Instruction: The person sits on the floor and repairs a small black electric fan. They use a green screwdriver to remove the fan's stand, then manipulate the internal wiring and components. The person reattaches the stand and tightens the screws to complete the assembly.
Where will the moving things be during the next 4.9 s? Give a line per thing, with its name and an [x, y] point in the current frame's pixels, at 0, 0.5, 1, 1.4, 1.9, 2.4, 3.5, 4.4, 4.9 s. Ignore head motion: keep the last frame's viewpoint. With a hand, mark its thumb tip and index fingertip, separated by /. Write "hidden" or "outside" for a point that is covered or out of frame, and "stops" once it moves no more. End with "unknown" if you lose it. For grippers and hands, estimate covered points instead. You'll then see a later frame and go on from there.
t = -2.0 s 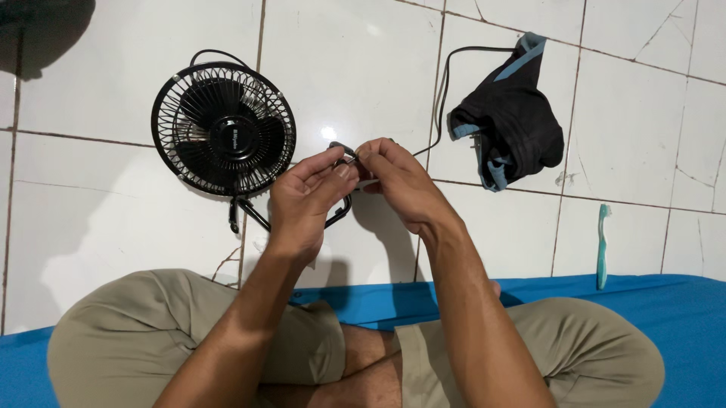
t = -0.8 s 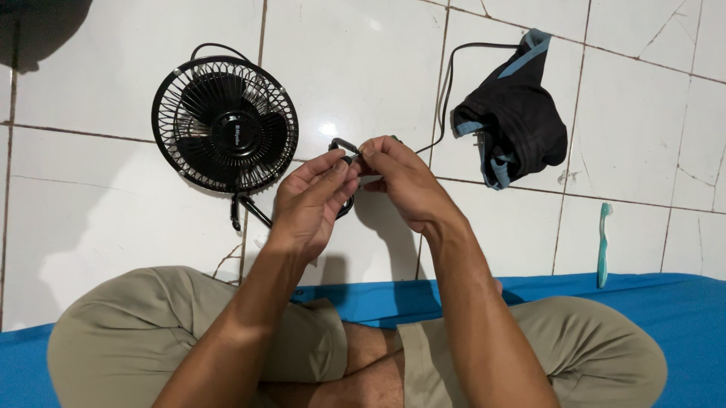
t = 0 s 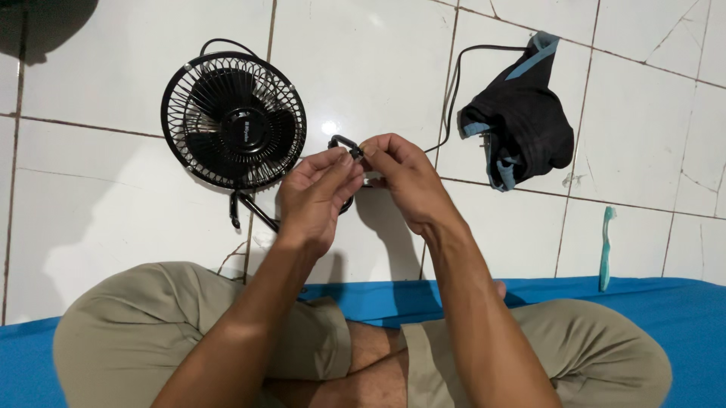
left hand: [345, 161]/[345, 155] [349, 159]/[343, 155] [349, 158]/[344, 155] [345, 157]/[338, 152] [336, 151]/[328, 150] [336, 155]/[329, 151] [335, 160]/[340, 149] [349, 164]/[343, 147] [348, 164]/[342, 143]
right hand: [370, 148]/[362, 155] [365, 146]/[358, 151] [362, 156]/[354, 148] [360, 157]/[351, 146] [349, 162]/[350, 147] [355, 153]/[357, 144] [356, 150]/[357, 142] [361, 159]/[351, 149] [362, 157]/[351, 146]

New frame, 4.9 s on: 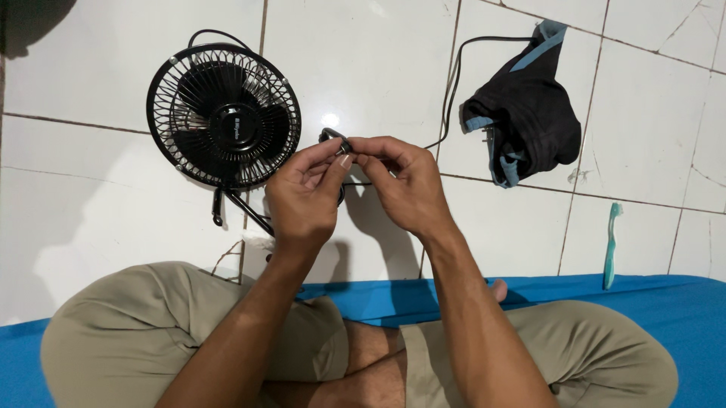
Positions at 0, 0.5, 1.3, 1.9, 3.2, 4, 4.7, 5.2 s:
small black fan head with cord: [223, 117] [223, 117] [230, 117] [198, 68] [207, 106] outside [187, 113] [257, 171]
black bent metal fan stand: [340, 198] [346, 194] [339, 203] [339, 201] [347, 194] [369, 179] [374, 195] [373, 194]
small metal screw: [348, 150] [348, 148] [347, 145] hidden [361, 134] [369, 132] [376, 130] hidden
left hand: [346, 162]/[340, 140] [348, 164]/[345, 138] [240, 118]/[196, 88] [181, 92]/[159, 65] [140, 83]/[193, 91] outside [121, 98]/[153, 94] [211, 120]/[254, 104]
right hand: [360, 155]/[348, 143] [353, 154]/[356, 146] [353, 150]/[356, 145] [350, 147]/[353, 141] [363, 140]/[364, 132] [397, 127]/[398, 122] [381, 136]/[382, 125] [373, 139]/[374, 131]

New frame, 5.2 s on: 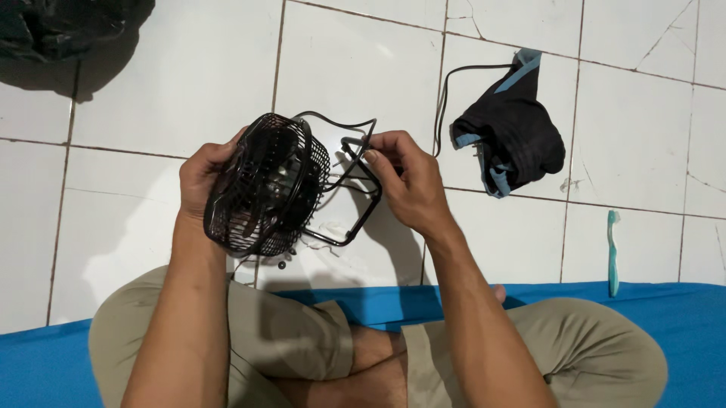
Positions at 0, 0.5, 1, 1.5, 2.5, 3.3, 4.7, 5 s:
small black fan head with cord: [267, 185] [261, 156] [308, 168] [310, 170] [304, 193] [295, 201] [308, 203] [307, 206]
black bent metal fan stand: [373, 203] [380, 206] [375, 193] [373, 193] [365, 223] [365, 219] [365, 178] [364, 177]
small metal screw: hidden hidden hidden hidden [358, 142] hidden [373, 171] [371, 172]
left hand: [228, 144]/[264, 128] [222, 127]/[255, 125] [268, 141]/[291, 132] [265, 144]/[295, 135] [278, 156]/[312, 155] [279, 150]/[309, 152] [297, 154]/[317, 160] [296, 154]/[318, 160]
right hand: [370, 153]/[371, 146] [371, 157]/[369, 148] [378, 149]/[377, 138] [378, 149]/[376, 138] [363, 151]/[363, 140] [354, 160]/[353, 145] [375, 159]/[376, 181] [372, 157]/[387, 190]

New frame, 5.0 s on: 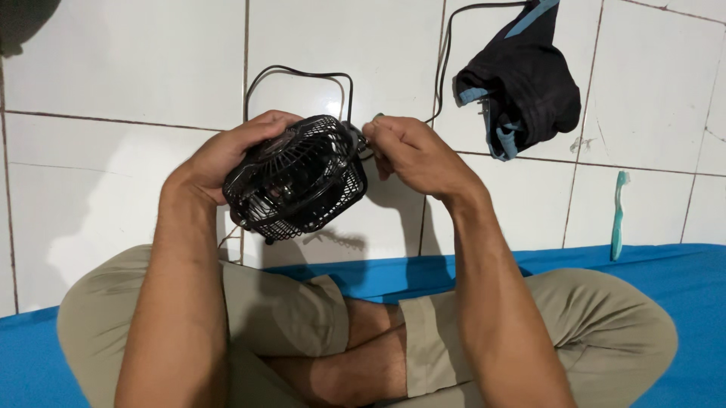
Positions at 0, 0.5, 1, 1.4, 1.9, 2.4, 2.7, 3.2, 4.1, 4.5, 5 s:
small black fan head with cord: [296, 177] [297, 174] [303, 177] [305, 173] [304, 176] [305, 174] [304, 181] [303, 178] [271, 114] [237, 109] [167, 94]
black bent metal fan stand: [357, 145] [358, 143] [364, 143] [365, 139] [364, 141] [364, 137] [365, 140] [366, 138] [368, 119] [371, 69] [332, 44]
small metal screw: [365, 139] [368, 140] [372, 138] [374, 132] [371, 136] [372, 133] [373, 139] [373, 134] [329, 43] hidden hidden
left hand: [282, 120]/[307, 126] [280, 120]/[305, 127] [287, 123]/[309, 133] [286, 120]/[312, 132] [288, 122]/[314, 132] [288, 121]/[314, 130] [291, 127]/[317, 133] [288, 122]/[315, 130] [238, 100]/[257, 103] [204, 98]/[214, 94] [149, 94]/[217, 97]
right hand: [367, 123]/[382, 159] [371, 139]/[372, 147] [375, 130]/[376, 147] [387, 122]/[387, 146] [378, 125]/[380, 147] [389, 131]/[385, 148] [382, 132]/[385, 157] [383, 126]/[385, 146] [388, 106]/[389, 124] [364, 140]/[365, 115] [346, 145]/[344, 145]

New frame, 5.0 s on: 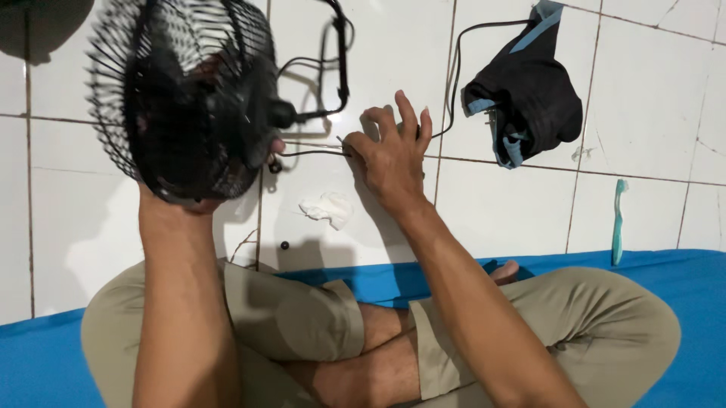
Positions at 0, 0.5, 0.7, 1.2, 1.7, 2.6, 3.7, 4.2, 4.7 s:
small black fan head with cord: [187, 96] [168, 94] [219, 92] [227, 77] [246, 83] [260, 102] stops
black bent metal fan stand: [341, 51] [288, 62] [305, 65] [309, 84] [318, 95] [330, 102] stops
small metal screw: [340, 139] [340, 139] [340, 139] [342, 137] [354, 159] [379, 207] [377, 230] [373, 234] [363, 233]
small black rubber washer: [285, 245] [285, 245] [285, 245] [285, 245] [285, 245] [285, 245] hidden [308, 229] hidden
left hand: [168, 97]/[231, 101] [139, 89]/[218, 71] [173, 88]/[241, 60] [166, 81]/[242, 59] [200, 78]/[232, 68] [294, 188]/[285, 167] [316, 267]/[318, 252] [326, 223]/[319, 216] [315, 247]/[316, 248]
right hand: [350, 150]/[348, 149] [349, 134]/[371, 136] [336, 132]/[364, 128] [354, 133]/[358, 128] [347, 131]/[341, 116] [392, 184]/[393, 176] [375, 192]/[376, 189] [385, 192]/[368, 190] [366, 206]/[358, 200]

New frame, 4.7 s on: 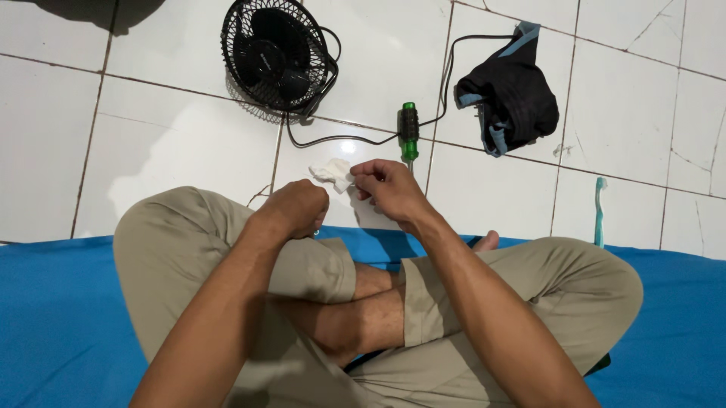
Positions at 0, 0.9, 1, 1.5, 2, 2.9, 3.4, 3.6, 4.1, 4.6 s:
small metal screw: [352, 176] [359, 165] [355, 163] [358, 160] [355, 155] stops
small silver washer: [316, 232] [350, 163] [349, 160] [355, 157] [353, 153] hidden hidden hidden hidden hidden
left hand: [310, 220]/[311, 221] [349, 168]/[345, 165] [350, 164]/[347, 163] [333, 157]/[351, 147] [341, 157]/[351, 149] [343, 159]/[346, 142] [342, 156]/[344, 133] stops
right hand: [358, 179]/[352, 176] [374, 158]/[366, 163] [360, 162]/[356, 166] [364, 158]/[361, 165] [362, 154]/[358, 162] [354, 156]/[358, 160] [351, 158]/[354, 151] stops

